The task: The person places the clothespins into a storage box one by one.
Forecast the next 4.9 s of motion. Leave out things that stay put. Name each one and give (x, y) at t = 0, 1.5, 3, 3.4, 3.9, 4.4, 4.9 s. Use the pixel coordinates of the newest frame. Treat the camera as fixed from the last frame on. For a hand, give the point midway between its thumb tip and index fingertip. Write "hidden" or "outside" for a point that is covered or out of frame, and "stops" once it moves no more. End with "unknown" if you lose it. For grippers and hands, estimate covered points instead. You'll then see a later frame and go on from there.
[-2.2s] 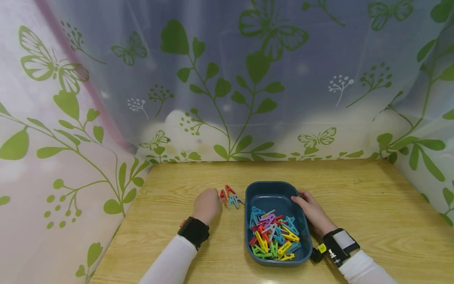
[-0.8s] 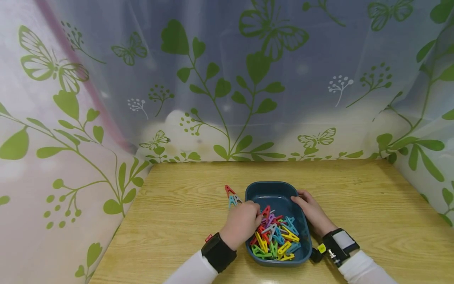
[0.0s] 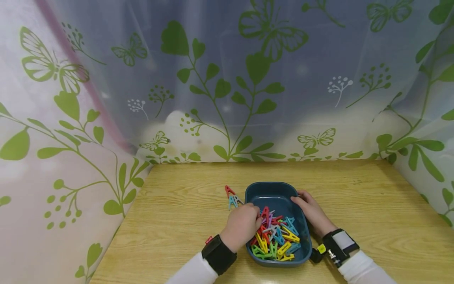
left hand: (258, 216) (224, 193) (227, 197) (227, 197) (226, 194) stops

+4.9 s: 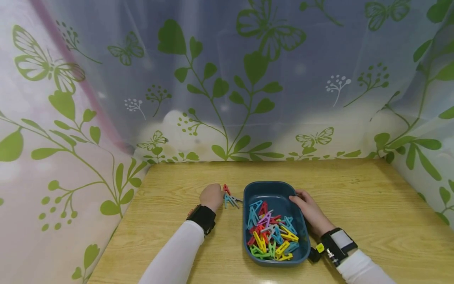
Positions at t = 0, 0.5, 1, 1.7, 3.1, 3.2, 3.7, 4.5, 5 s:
red clothespin: (226, 189) (227, 189) (226, 189) (247, 185) (266, 215) stops
left hand: (224, 193) (224, 191) (222, 191) (242, 188) (259, 215) (257, 212) (230, 196) (226, 203) (221, 201)

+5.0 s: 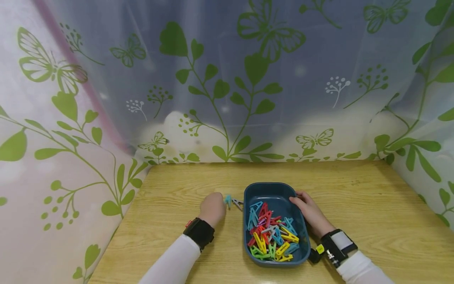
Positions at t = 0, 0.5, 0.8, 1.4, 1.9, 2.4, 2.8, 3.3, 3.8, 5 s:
light blue clothespin: (228, 200) (236, 191) (248, 202) (262, 223) (261, 226) (260, 226) hidden hidden hidden hidden
left hand: (222, 202) (230, 196) (241, 205) (252, 224) (253, 226) (253, 226) (247, 212) (237, 203) (239, 203) (236, 206)

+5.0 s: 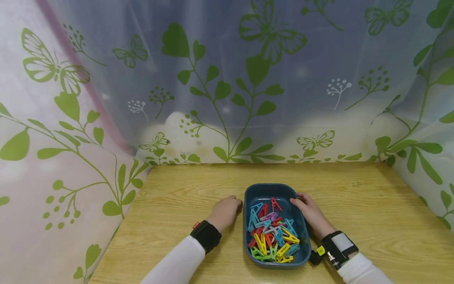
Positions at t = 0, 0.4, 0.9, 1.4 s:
left hand: (237, 207) (235, 196) (258, 207) unknown

